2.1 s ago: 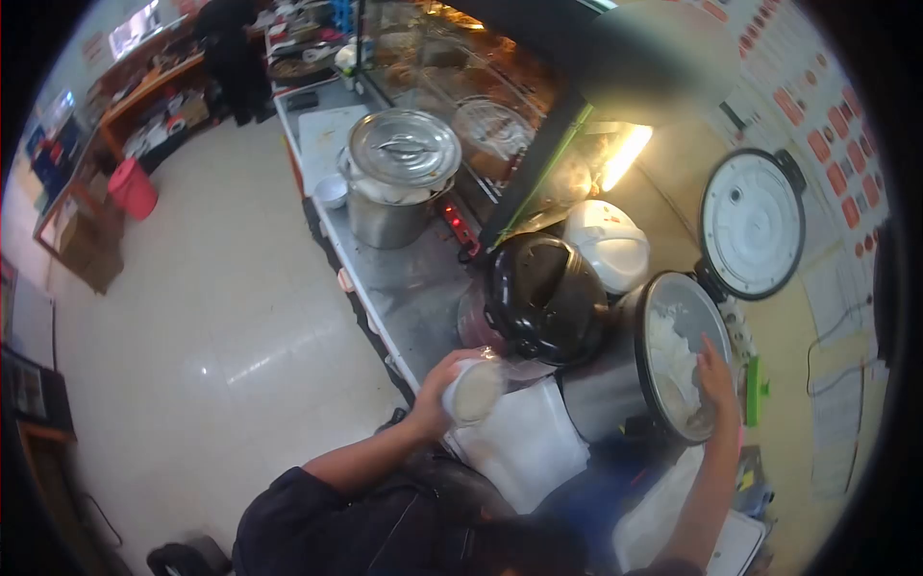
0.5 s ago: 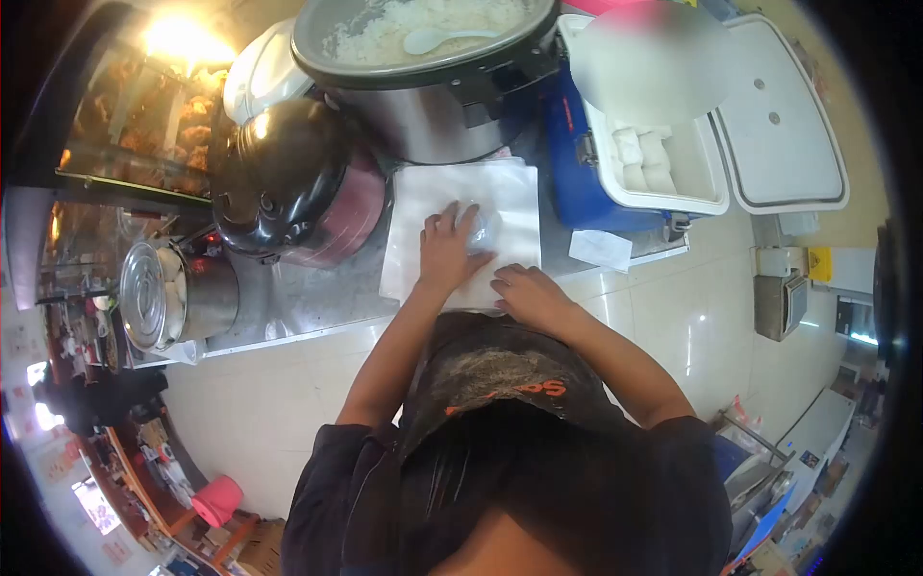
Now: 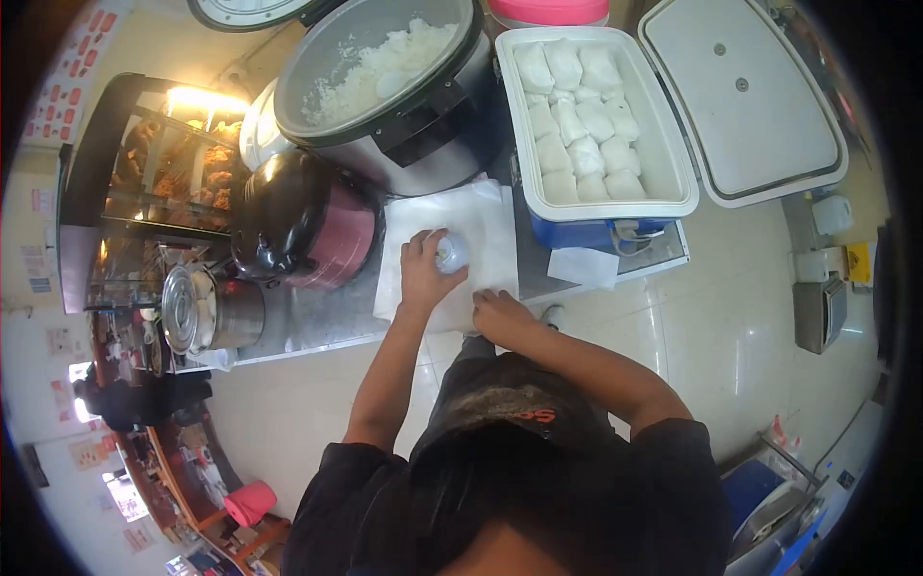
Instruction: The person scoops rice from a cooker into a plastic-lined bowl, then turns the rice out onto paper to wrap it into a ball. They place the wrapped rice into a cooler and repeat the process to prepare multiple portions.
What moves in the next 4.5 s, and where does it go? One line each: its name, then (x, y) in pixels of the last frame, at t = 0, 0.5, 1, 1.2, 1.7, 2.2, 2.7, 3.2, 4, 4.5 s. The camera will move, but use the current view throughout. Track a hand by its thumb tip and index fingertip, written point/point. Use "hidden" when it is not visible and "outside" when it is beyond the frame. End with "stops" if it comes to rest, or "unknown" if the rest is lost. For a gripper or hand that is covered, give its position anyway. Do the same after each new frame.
small plastic-lined bowl: (450, 252) (364, 303) (337, 316) stops
white wrapping paper sheet: (451, 255) (451, 255) (450, 262) (454, 257) (458, 269) (457, 262) (457, 261) (461, 284) (469, 288) (472, 279)
left hand: (461, 268)/(445, 231) (382, 313)/(354, 287) (425, 323)/(418, 298) (413, 303)/(411, 289) (387, 299)/(394, 304) (418, 303)/(418, 292) (449, 323)/(453, 298) (451, 327)/(450, 304) (426, 300)/(424, 286) (432, 294)/(429, 284)
right hand: (486, 322)/(486, 317) (491, 319)/(488, 310) (485, 301)/(484, 295) (481, 283)/(481, 279) (502, 282)/(504, 287) (481, 251)/(480, 237) (455, 234)/(454, 227) (459, 306)/(445, 277) (493, 293)/(476, 274) (485, 279)/(483, 264)

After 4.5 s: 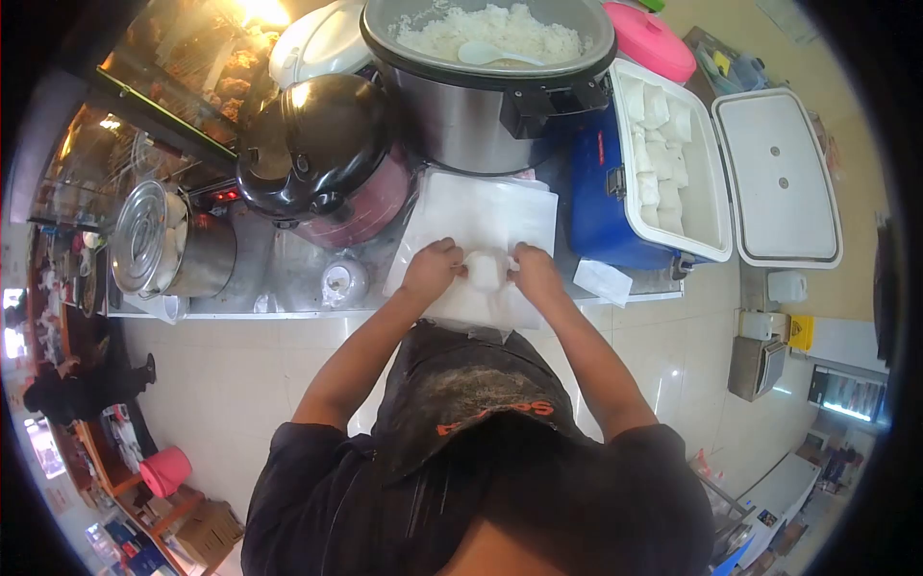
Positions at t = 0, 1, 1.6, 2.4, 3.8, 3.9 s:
white wrapping paper sheet: (485, 269) (520, 284) (681, 247) (667, 122) hidden hidden
left hand: (460, 276)/(458, 266) (510, 287)/(516, 269) (677, 230)/(685, 207) (674, 134)/(683, 109) (679, 126)/(684, 106) (681, 127)/(688, 105)
right hand: (514, 273)/(515, 258) (503, 310)/(535, 257) (697, 267)/(713, 223) (680, 112)/(688, 104) (697, 128)/(696, 118) (696, 127)/(695, 117)

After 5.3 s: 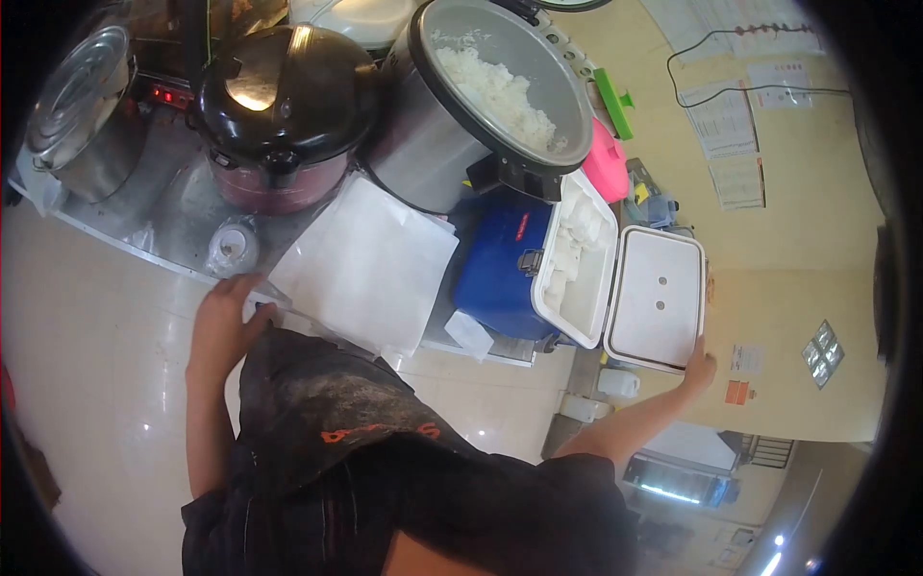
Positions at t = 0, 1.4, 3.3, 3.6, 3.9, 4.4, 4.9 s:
small plastic-lined bowl: (232, 248) (197, 246) hidden hidden outside outside outside
white rice paddle: hidden (471, 104) hidden hidden (511, 87) (466, 128) (514, 113)
left hand: (266, 310)/(258, 278) (226, 259)/(194, 219) unknown
right hand: (701, 332)/(706, 348) (482, 117)/(495, 117) unknown

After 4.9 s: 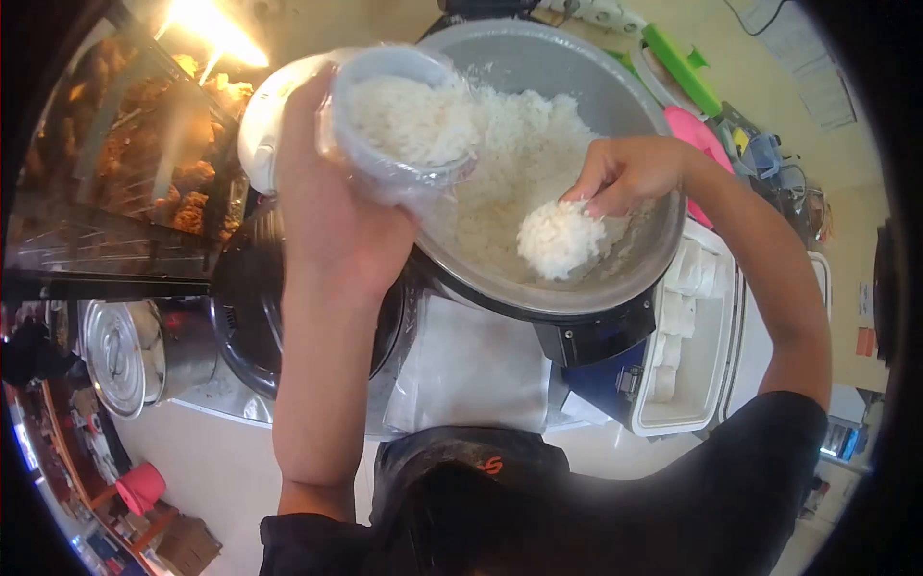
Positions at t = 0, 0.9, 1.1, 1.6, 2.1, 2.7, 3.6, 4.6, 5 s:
small plastic-lined bowl: (402, 122) (495, 149) (472, 122) (425, 113) (417, 123) (508, 151) (542, 203) (505, 235) (386, 299)
white rice paddle: (565, 233) (543, 74) (514, 85) (606, 205) (583, 249) (495, 111) (506, 120) (475, 146) (497, 76)
left hand: (314, 80)/(393, 62) (439, 93)/(496, 79) (412, 76)/(463, 62) (346, 75)/(409, 54) (336, 87)/(396, 61) (464, 96)/(523, 85) (495, 134)/(565, 126) (441, 171)/(535, 154) (282, 281)/(371, 222)
right hand: (597, 212)/(576, 215) (653, 179)/(591, 83) (630, 161)/(575, 91) (638, 185)/(627, 187) (608, 224)/(589, 225) (596, 220)/(548, 132) (632, 292)/(592, 207) (559, 300)/(552, 261) (651, 275)/(627, 193)

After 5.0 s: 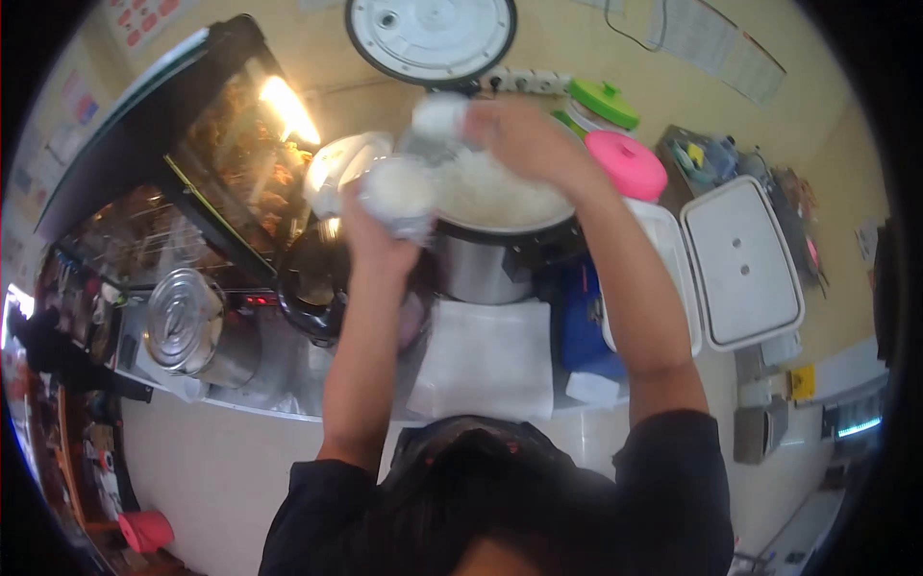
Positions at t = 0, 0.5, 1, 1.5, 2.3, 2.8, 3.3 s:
small plastic-lined bowl: (399, 194) (313, 424) (298, 432) (302, 413) (496, 362) (514, 360) (512, 360)
white rice paddle: (444, 118) (485, 197) stops
left hand: (358, 178)/(394, 161) (282, 425)/(299, 404) (272, 436)/(289, 416) (274, 410)/(293, 392) (500, 378)/(494, 340) (517, 378)/(522, 345) (516, 378)/(520, 346)
right hand: (467, 125)/(469, 121) (483, 132)/(478, 125) (489, 181)/(490, 158) (513, 194)/(531, 181) (514, 412)/(514, 400) (518, 426)/(520, 418) (515, 416)/(517, 412)

